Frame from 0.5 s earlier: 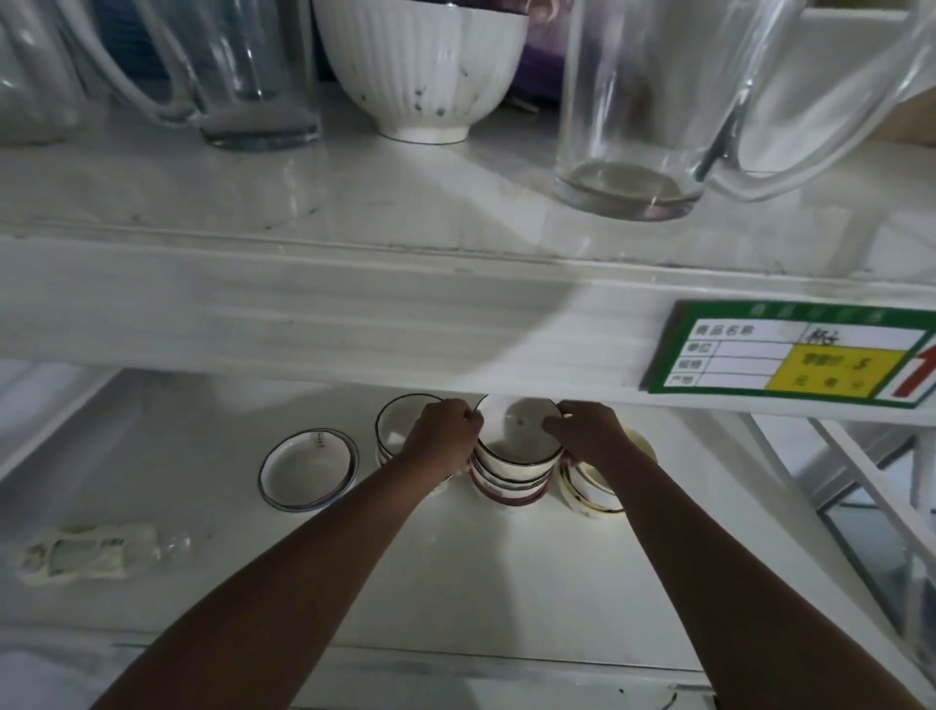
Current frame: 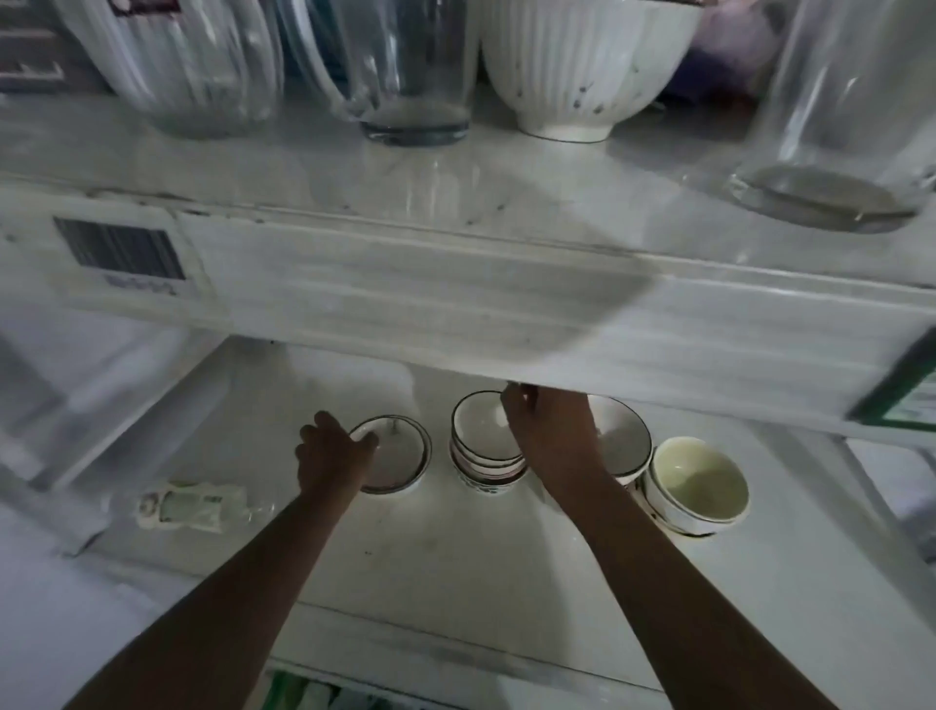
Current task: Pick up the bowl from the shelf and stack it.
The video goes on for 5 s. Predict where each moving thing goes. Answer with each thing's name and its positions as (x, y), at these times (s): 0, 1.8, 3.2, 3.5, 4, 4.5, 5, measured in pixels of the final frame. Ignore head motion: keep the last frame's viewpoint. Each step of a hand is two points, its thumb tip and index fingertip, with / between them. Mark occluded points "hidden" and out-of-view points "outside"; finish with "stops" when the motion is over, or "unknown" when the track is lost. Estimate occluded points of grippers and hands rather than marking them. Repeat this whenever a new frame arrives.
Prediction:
white bowl with brown rim: (388, 451) (441, 520) (491, 413) stops
white bowl with blue rim: (389, 458) (440, 538) (460, 540) (461, 541) (459, 543) (544, 577) (724, 474)
left hand: (377, 438)/(333, 432) (417, 488)/(416, 478) (448, 408)/(452, 413) (452, 413)/(442, 416) (454, 413)/(463, 400) (456, 451)/(434, 482) (655, 470)/(642, 479)
right hand: (512, 389)/(516, 395) (477, 549)/(463, 557) (501, 563)/(496, 580) (507, 559)/(507, 580) (504, 560)/(497, 578) (599, 595)/(592, 612) (783, 512)/(765, 531)

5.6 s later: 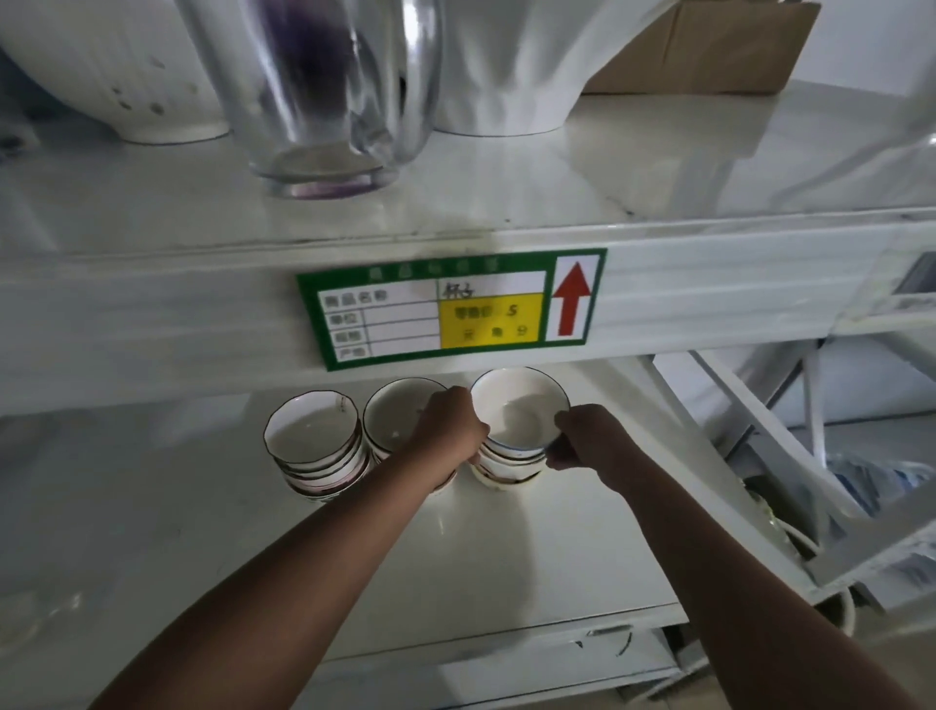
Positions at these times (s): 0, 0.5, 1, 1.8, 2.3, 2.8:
left hand: (479, 425)/(474, 430) (484, 430)/(484, 434) (491, 434)/(464, 405) (494, 432)/(465, 407) (492, 427)/(463, 407) (481, 433)/(476, 402)
right hand: (562, 427)/(554, 443) (554, 415)/(548, 435) (550, 411)/(541, 422) (550, 401)/(547, 417) (559, 392)/(545, 404) (557, 390)/(544, 404)

